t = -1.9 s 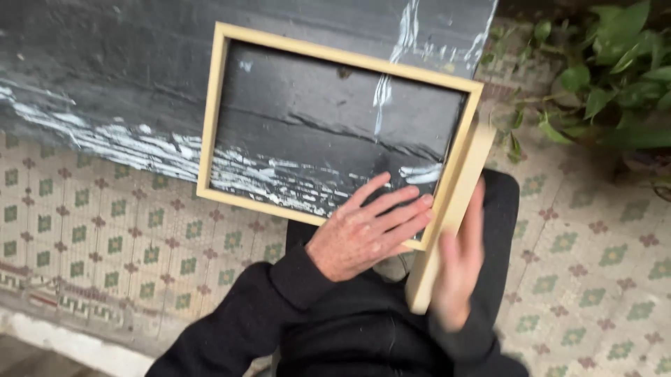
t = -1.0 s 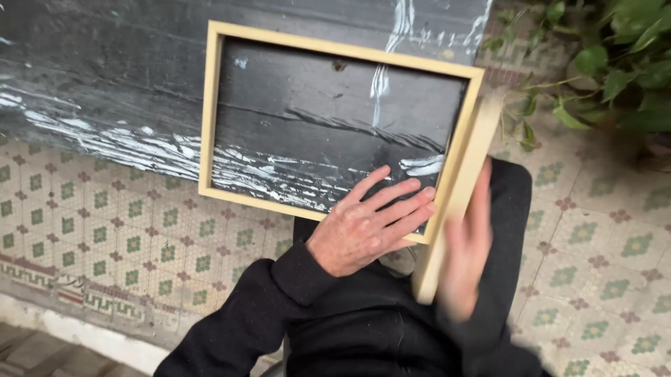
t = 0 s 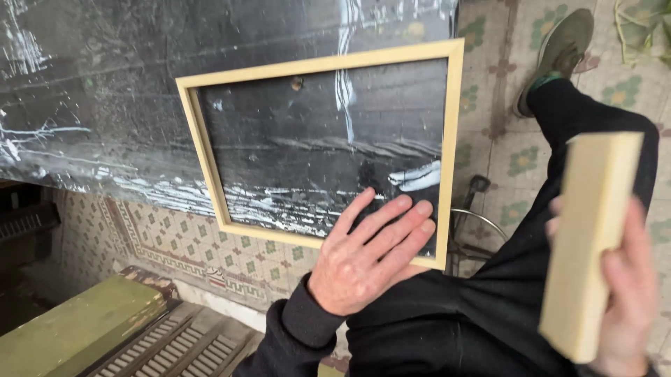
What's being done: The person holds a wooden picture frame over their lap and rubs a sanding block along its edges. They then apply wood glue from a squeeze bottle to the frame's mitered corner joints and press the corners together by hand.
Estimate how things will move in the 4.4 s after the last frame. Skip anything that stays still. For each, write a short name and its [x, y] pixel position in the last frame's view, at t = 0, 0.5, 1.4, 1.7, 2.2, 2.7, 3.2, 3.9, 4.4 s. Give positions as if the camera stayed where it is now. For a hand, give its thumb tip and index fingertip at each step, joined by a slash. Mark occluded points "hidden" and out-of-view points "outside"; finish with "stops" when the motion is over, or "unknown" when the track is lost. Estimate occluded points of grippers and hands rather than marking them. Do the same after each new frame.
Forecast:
light wooden picture frame: [327, 155] [305, 171] [286, 143] [285, 151] [289, 153] [297, 159] [279, 158] [284, 162] [277, 169]
long wooden sanding block: [590, 243] [454, 261] [466, 33] [467, 68] [469, 81] [470, 118] [443, 254] [471, 171] [465, 202]
left hand: [422, 262]/[428, 221] [420, 272]/[431, 218] [408, 231]/[427, 188] [414, 242]/[424, 194] [416, 242]/[427, 195] [421, 248]/[432, 201] [424, 246]/[425, 196] [419, 249]/[429, 200] [419, 258]/[426, 209]
right hand: [611, 255]/[608, 194] [453, 273]/[473, 219] [460, 68]/outside [458, 85]/[494, 15] [453, 100]/[494, 28] [455, 129]/[502, 59] [439, 261]/[478, 199] [457, 185]/[496, 118] [453, 220]/[493, 154]

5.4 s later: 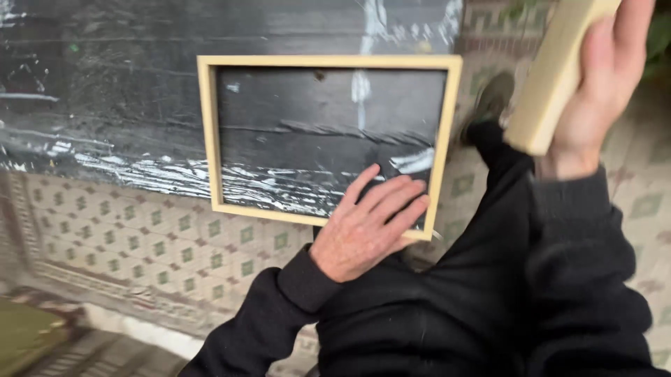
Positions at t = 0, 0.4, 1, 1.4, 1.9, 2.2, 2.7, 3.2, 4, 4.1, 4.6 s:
light wooden picture frame: [327, 142] [344, 122] [341, 140] [366, 137] [370, 152] [370, 152] [327, 152] [320, 137] [313, 138] [319, 139] [320, 141]
long wooden sanding block: [561, 58] [585, 221] [578, 221] [578, 226] [573, 237] [544, 239] [462, 171] [462, 82] [426, 225] [448, 119] [453, 80]
left hand: [411, 239]/[425, 195] [414, 235]/[406, 220] [402, 256]/[407, 256] [407, 232]/[434, 208] [426, 180]/[420, 115] [454, 103]/outside [403, 248]/[426, 190] [394, 232]/[421, 176] [401, 230]/[415, 184] stops
right hand: [610, 25]/[596, 11] [611, 232]/[593, 194] [588, 232]/[598, 188] [589, 238]/[601, 195] [583, 246]/[597, 203] [556, 246]/[571, 204] [477, 174]/[478, 127] [459, 86]/[492, 29] [417, 237]/[440, 195] [439, 134]/[471, 86] [447, 76]/[482, 14]

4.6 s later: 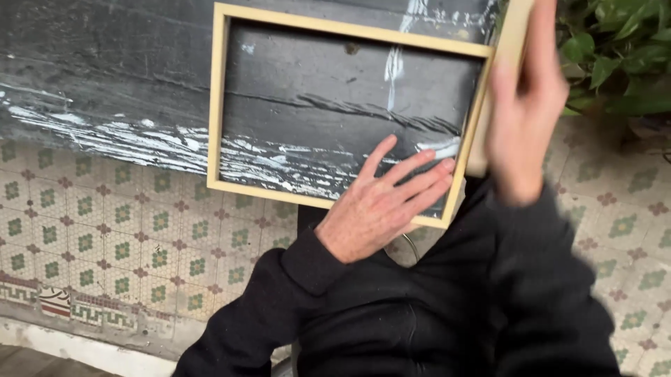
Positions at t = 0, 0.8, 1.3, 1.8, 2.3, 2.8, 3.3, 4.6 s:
light wooden picture frame: [346, 115] [339, 110] [331, 126] [335, 130] [345, 111] [341, 127] [354, 125] [330, 124]
long wooden sanding block: [500, 63] [471, 184] [468, 137] [487, 89] [527, 163] [509, 213] [514, 211] [532, 219]
left hand: [413, 218]/[448, 174] [415, 212]/[448, 172] [406, 236]/[439, 181] [413, 239]/[443, 184] [410, 217]/[450, 170] [435, 239]/[463, 215] [474, 84]/[455, 15] [327, 46]/[327, 30]
right hand: [500, 56]/outside [456, 208]/[487, 165] [457, 156]/[477, 109] [474, 117]/[506, 59] [527, 166]/[546, 130] [516, 214]/[527, 186] [518, 213]/[532, 181] [537, 224]/[553, 184]

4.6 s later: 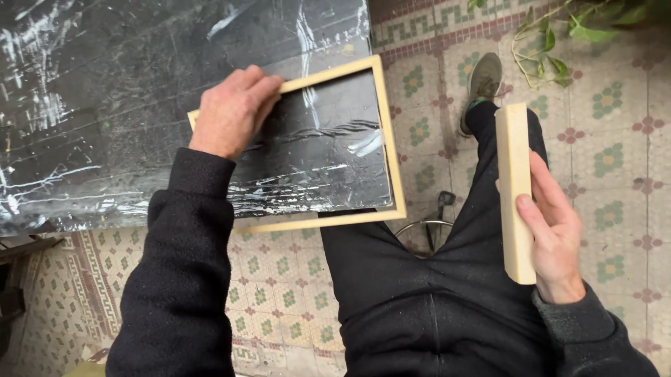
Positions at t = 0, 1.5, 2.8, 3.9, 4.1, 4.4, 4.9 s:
light wooden picture frame: [299, 152] [322, 117] [323, 117] [317, 131] [317, 130] [324, 126] [332, 122]
long wooden sanding block: [516, 193] [432, 171] [403, 70] [386, 8] [412, 175] outside outside
left hand: [278, 95]/[274, 83] [295, 148]/[268, 122] [394, 236]/[397, 177] [389, 243]/[397, 187] [395, 235]/[395, 182] [392, 236]/[398, 178] [392, 235]/[394, 174]
right hand: [519, 196]/[530, 152] [443, 175]/[445, 130] [398, 80]/[418, 29] [386, 14]/outside [409, 180]/[419, 130] outside outside

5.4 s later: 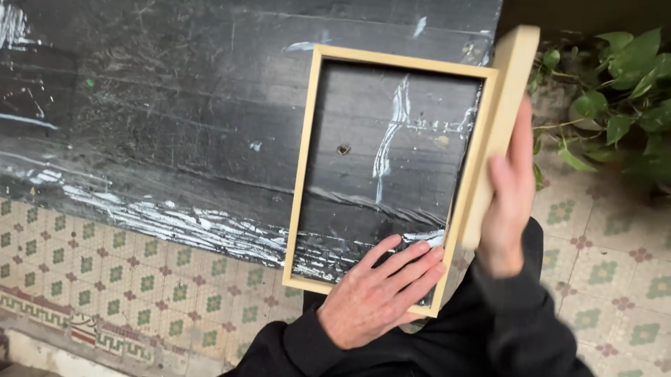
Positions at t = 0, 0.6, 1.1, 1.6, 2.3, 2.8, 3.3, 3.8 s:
light wooden picture frame: [384, 178] [377, 149] [378, 146] [375, 150] [376, 154] [375, 148] [372, 169] [365, 194]
long wooden sanding block: [501, 138] [454, 288] [452, 277] [463, 239] [442, 299] [451, 269] [543, 111] [506, 260]
left hand: [415, 310]/[440, 263] [416, 310]/[441, 250] [417, 312]/[435, 253] [415, 313]/[430, 252] [417, 311]/[432, 257] [411, 308]/[435, 254] [412, 313]/[432, 254] [414, 307]/[435, 275]
right hand: [495, 157]/[524, 100] [450, 307]/[474, 262] [447, 297]/[473, 247] [452, 262]/[480, 218] [437, 320]/[450, 289] [440, 309]/[452, 277] [570, 69]/[576, 57] [511, 267]/[524, 241]

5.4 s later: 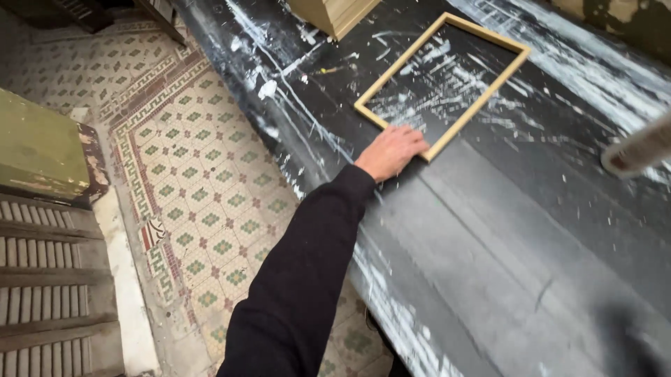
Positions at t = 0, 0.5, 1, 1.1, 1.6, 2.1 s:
light wooden picture frame: [442, 82] [458, 130] [458, 130] [458, 130] [458, 130] hidden
light wooden picture frame: hidden outside outside [391, 48] [505, 306] outside
white glue bottle with brown nozzle: [642, 147] [642, 147] [642, 147] [642, 147] outside outside
left hand: [415, 153]/[426, 146] [357, 25]/[350, 1] [362, 43]/[354, 36] [372, 139]/[367, 129] [404, 341]/[411, 331] outside

